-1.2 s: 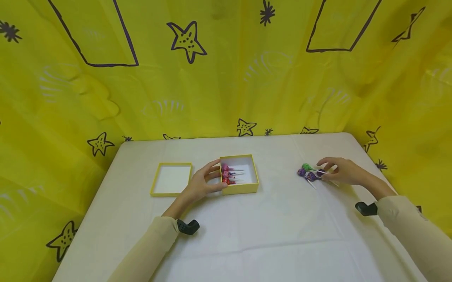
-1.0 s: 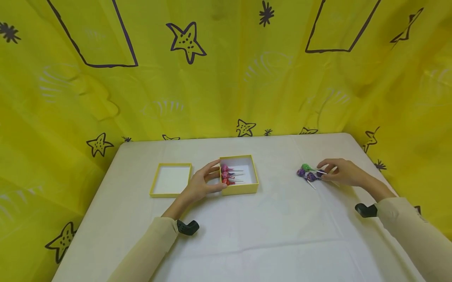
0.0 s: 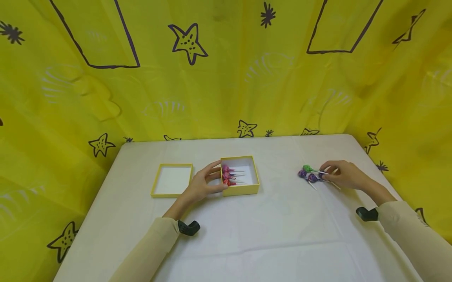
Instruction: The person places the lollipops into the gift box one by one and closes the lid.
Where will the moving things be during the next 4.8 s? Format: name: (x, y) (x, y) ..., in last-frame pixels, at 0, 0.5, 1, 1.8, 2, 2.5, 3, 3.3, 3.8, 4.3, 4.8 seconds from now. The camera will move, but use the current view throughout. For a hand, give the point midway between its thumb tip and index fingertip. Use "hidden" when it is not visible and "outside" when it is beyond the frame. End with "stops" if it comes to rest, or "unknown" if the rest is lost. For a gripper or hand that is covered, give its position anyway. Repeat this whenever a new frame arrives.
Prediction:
purple lollipop: (322, 175) (327, 176) (334, 165) (322, 149) (317, 145) (298, 140) (277, 138) (261, 140) (242, 148) (235, 156) (233, 163)
right hand: (325, 176) (330, 177) (336, 167) (326, 151) (320, 148) (301, 143) (279, 140) (264, 142) (245, 150) (238, 157) (236, 164)

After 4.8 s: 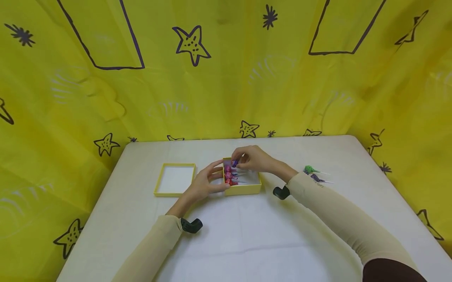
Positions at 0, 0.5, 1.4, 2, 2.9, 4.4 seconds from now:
right hand: (238, 164) (233, 169) (231, 170) (232, 170) (253, 161) (304, 176)

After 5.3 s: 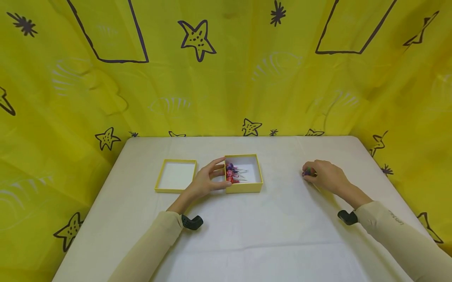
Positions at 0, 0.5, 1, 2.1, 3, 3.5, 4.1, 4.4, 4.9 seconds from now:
purple lollipop: (306, 172) (305, 172) (300, 170) (272, 153) (240, 168) stops
right hand: (308, 176) (307, 176) (303, 173) (275, 155) (248, 162) (246, 167) (246, 168) (246, 168) (253, 164)

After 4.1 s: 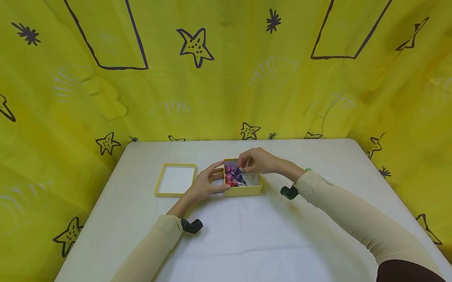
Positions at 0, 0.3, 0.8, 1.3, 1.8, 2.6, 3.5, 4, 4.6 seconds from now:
green lollipop: (309, 170) (309, 170) hidden hidden hidden (308, 170) (308, 170) (308, 167) (301, 154)
right hand: (244, 171) (244, 171) (251, 167) (274, 164) (298, 162) (308, 170) (309, 173) (310, 170) (302, 157)

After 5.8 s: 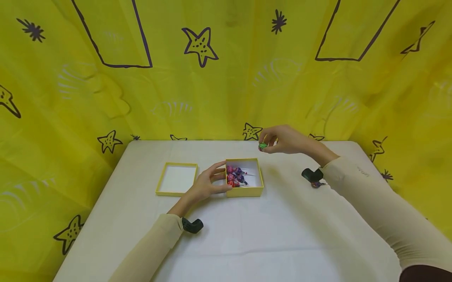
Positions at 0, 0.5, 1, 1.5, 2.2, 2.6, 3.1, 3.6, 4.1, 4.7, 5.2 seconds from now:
green lollipop: (263, 146) (248, 151) (241, 160) (238, 169) (238, 172) stops
right hand: (266, 149) (251, 154) (242, 163) (240, 171) (239, 176) (239, 175) (238, 175) (242, 171) (255, 167) (282, 166) (301, 172)

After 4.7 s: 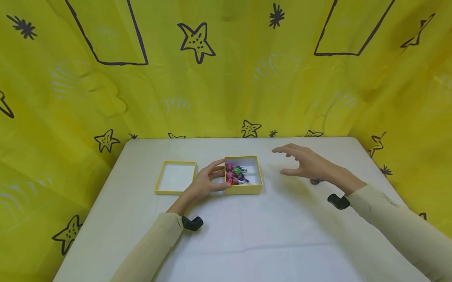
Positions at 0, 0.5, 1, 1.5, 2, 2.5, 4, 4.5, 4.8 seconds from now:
dark purple lollipop: (316, 181) (316, 181) (316, 181) (315, 179) (315, 179) (315, 178) (307, 152) (286, 143) (271, 143)
right hand: (281, 163) (300, 169) (313, 176) (316, 179) (317, 182) (317, 182) (309, 155) (288, 147) (273, 147)

